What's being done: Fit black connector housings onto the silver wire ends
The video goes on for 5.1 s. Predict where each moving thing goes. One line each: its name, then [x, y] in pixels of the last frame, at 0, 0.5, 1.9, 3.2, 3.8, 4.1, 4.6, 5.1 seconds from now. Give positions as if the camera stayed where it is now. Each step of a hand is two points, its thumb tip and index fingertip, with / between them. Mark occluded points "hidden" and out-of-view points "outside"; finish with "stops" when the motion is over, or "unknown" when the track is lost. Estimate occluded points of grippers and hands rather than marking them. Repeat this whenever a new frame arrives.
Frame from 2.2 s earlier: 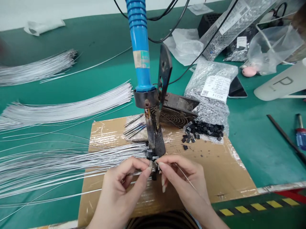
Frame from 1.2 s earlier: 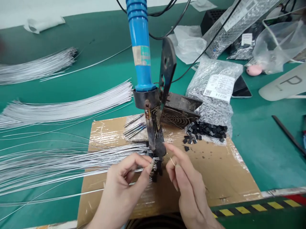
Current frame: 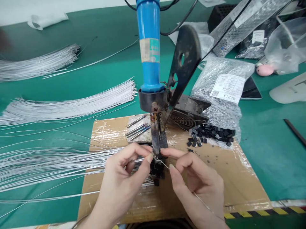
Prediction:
thin silver solder wire: [197, 197] [196, 196] [185, 197] [183, 197] [183, 198] [182, 197] stops
pair of thin silver-white wires: [100, 169] [100, 169] [98, 171] [97, 172] stops
right hand: [170, 168]/[176, 181] [169, 170]/[175, 182] [169, 172]/[172, 183] [169, 172]/[170, 182] [169, 173]/[170, 184] [169, 171]/[168, 181] [170, 171]/[167, 180] [170, 170]/[167, 179]

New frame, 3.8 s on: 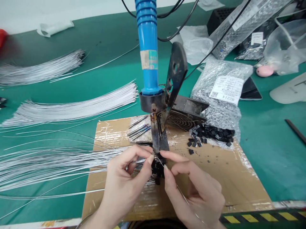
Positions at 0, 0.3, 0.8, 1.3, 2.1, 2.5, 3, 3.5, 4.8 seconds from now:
thin silver solder wire: [182, 194] [181, 193] [180, 194] [179, 194] [179, 193] [179, 193] [225, 180] [224, 177] [222, 177]
pair of thin silver-white wires: [101, 170] [101, 170] [100, 170] [100, 170] [100, 171] [100, 171] [83, 168] hidden hidden
left hand: [152, 158]/[155, 164] [152, 157]/[155, 163] [153, 158]/[156, 165] [152, 157]/[155, 164] [152, 158]/[155, 164] [152, 158]/[155, 164] [131, 158]/[138, 154] [115, 115]/[114, 107] [95, 105]/[96, 107]
right hand: [169, 172]/[170, 181] [169, 169]/[168, 178] [170, 169]/[167, 177] [170, 168]/[166, 176] [169, 167]/[166, 176] [167, 169]/[166, 177] [204, 156]/[209, 165] [202, 154]/[207, 160] [200, 154]/[205, 159]

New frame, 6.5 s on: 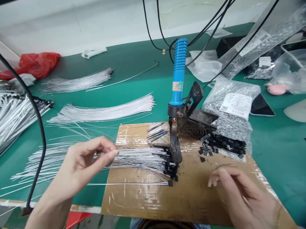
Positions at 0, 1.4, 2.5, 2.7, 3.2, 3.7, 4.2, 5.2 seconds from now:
thin silver solder wire: [237, 190] [205, 193] [197, 194] [199, 195] [199, 198] [204, 188] [203, 189] [204, 183]
pair of thin silver-white wires: [81, 145] [111, 168] [123, 171] [123, 171] [124, 171] [125, 169] [126, 166] [125, 166]
left hand: [115, 150]/[114, 157] [139, 172]/[151, 170] [175, 174]/[172, 184] [175, 175]/[171, 186] [175, 175]/[171, 185] [171, 171]/[168, 177] [170, 169]/[169, 180] [170, 171]/[168, 182]
right hand: [218, 169]/[215, 180] [184, 176]/[189, 195] [176, 176]/[179, 191] [178, 176]/[181, 191] [179, 177]/[181, 192] [199, 166]/[182, 170] [175, 172]/[171, 171] [177, 172]/[173, 177]

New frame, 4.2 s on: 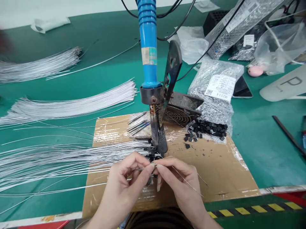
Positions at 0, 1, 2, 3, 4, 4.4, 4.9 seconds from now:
thin silver solder wire: [185, 181] [187, 174] [186, 176] stops
left hand: [152, 164]/[152, 175] [153, 166]/[152, 177] [151, 164]/[152, 174] [152, 163]/[153, 171] stops
right hand: [157, 167]/[153, 166] [160, 166]/[156, 172] [160, 164]/[155, 170] [160, 164]/[155, 167] [161, 163]/[155, 164] [160, 163]/[155, 162] [158, 164]/[154, 167]

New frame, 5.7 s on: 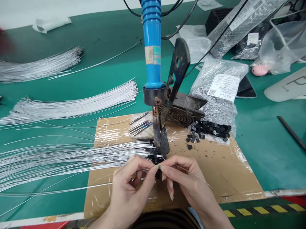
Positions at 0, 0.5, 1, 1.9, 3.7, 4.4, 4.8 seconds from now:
thin silver solder wire: [191, 174] [188, 178] [189, 179] [214, 180] [189, 174] [190, 182] [188, 182]
pair of thin silver-white wires: [100, 169] [101, 169] [101, 169] [102, 171] [105, 167] [104, 160] [104, 159]
small black connector housing: [189, 147] [189, 147] [189, 147] [190, 144] [160, 160] [157, 150] [157, 149]
left hand: [153, 166]/[155, 175] [153, 166]/[156, 172] [153, 167]/[155, 171] [152, 163]/[154, 166] [156, 162]/[156, 168] [154, 152]/[153, 157] [153, 150]/[154, 153]
right hand: [162, 166]/[160, 172] [164, 165]/[160, 170] [166, 165]/[161, 169] [191, 146]/[192, 147] [187, 161]/[172, 143] [175, 158]/[175, 168] [170, 160]/[174, 172]

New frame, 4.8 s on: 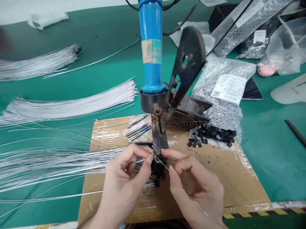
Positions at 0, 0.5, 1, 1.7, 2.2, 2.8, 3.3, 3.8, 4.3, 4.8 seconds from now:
thin silver solder wire: [190, 196] [189, 195] [189, 195] [188, 197] [186, 197] [185, 198] [184, 197] [183, 198] [180, 198] [180, 198]
pair of thin silver-white wires: [97, 169] [96, 169] [95, 170] [94, 171] [94, 171] [93, 172] stops
right hand: [170, 169]/[175, 183] [171, 171]/[175, 183] [169, 172]/[173, 182] [169, 171]/[172, 182] [169, 173]/[172, 183] [169, 172]/[170, 183] [168, 172]/[170, 182] [168, 173]/[169, 183] [168, 172]/[165, 180] [169, 170]/[167, 179]

